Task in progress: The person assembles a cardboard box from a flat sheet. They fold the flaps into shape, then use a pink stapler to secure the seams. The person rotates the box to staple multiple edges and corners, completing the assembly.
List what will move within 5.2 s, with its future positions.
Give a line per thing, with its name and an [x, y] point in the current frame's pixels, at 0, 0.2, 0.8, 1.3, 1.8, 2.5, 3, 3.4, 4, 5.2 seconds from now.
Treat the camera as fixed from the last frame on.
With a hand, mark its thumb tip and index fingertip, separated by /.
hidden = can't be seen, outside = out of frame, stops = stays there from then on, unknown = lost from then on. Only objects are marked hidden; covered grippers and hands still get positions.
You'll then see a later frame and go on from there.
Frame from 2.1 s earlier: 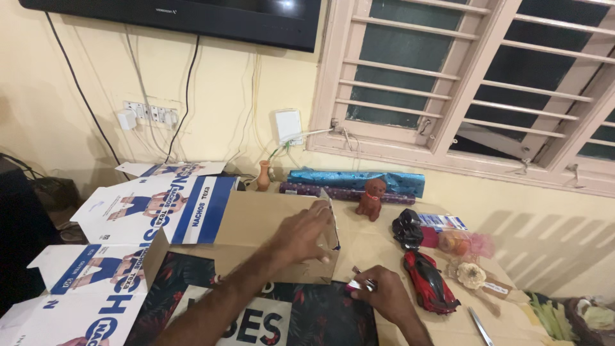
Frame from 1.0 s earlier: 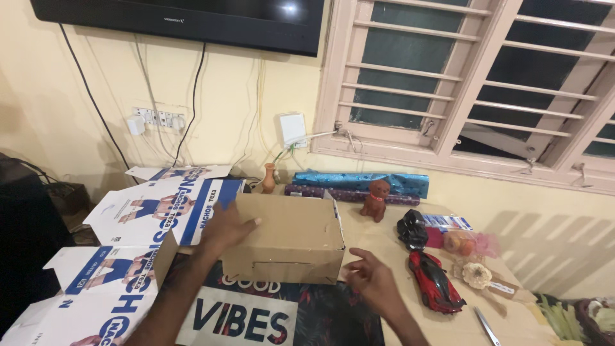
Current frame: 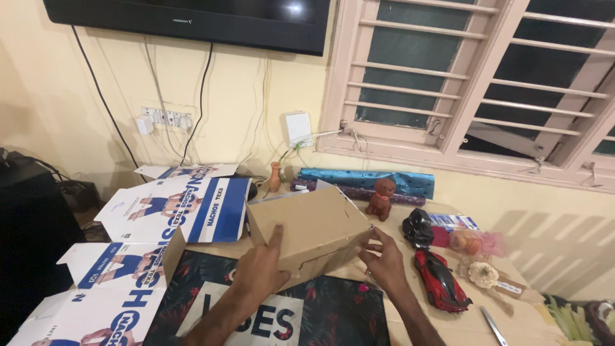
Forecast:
brown cardboard box with blue printed interior: [309, 234] [310, 233] [315, 231] [312, 230] [306, 227] [315, 232] [325, 248] [329, 258] [343, 264] [347, 256]
left hand: [287, 276]/[275, 223] [290, 278]/[276, 226] [306, 296]/[303, 242] [304, 297]/[300, 248] [332, 288]/[321, 242] [295, 249]/[283, 239] [407, 338]/[380, 271] [300, 234]/[286, 202] [295, 255]/[285, 231] [309, 248]/[291, 233]
right hand: [359, 250]/[374, 228] [363, 262]/[376, 243] [340, 276]/[333, 260] [330, 265]/[328, 260] [354, 259]/[354, 251] [346, 276]/[367, 250] [399, 220]/[396, 208] [390, 225]/[389, 218] [322, 243]/[331, 239] [319, 260]/[322, 234]

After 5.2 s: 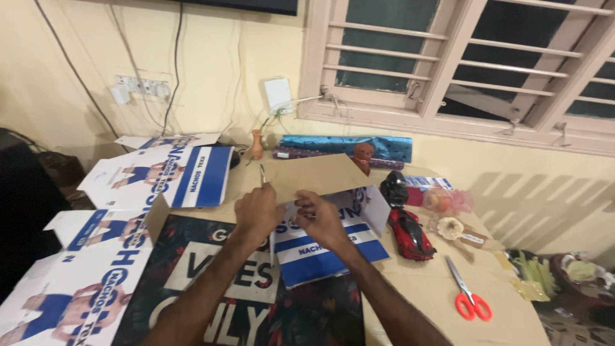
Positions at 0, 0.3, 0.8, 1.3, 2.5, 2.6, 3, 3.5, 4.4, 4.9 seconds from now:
brown cardboard box with blue printed interior: [322, 213] [324, 212] [321, 213] [328, 218] [309, 196] [310, 196] [309, 198] [299, 194] [296, 190] [302, 186]
left hand: [286, 207]/[268, 194] [288, 208]/[271, 199] [280, 206]/[268, 202] [289, 219]/[278, 209] [277, 214]/[286, 203] [285, 214]/[291, 202] [286, 209]/[293, 206] [275, 209]/[284, 199] [289, 215]/[303, 198] [288, 204]/[297, 197]
right hand: [295, 219]/[299, 194] [295, 219]/[299, 196] [297, 219]/[300, 194] [299, 206]/[303, 204] [314, 204]/[321, 184] [314, 204]/[317, 186] [317, 207]/[315, 191] [323, 226]/[319, 190] [329, 216]/[326, 211] [384, 213]/[383, 202]

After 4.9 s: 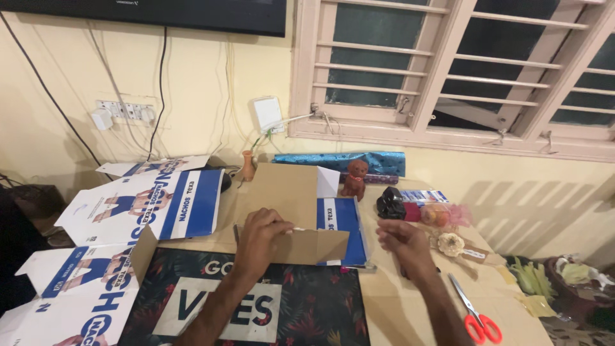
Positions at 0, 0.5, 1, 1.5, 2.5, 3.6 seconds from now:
small pink stapler: [354, 268] [350, 270] [365, 277] [354, 249] [307, 237] [316, 234]
left hand: [282, 235]/[291, 227] [278, 239]/[272, 216] [268, 237]/[258, 224] [258, 238]/[246, 202] [260, 237]/[254, 225] [272, 247]/[266, 244]
right hand: [382, 236]/[379, 225] [362, 284]/[360, 268] [385, 285]/[380, 278] [358, 261]/[355, 244] [309, 242]/[308, 236] [320, 240]/[319, 232]

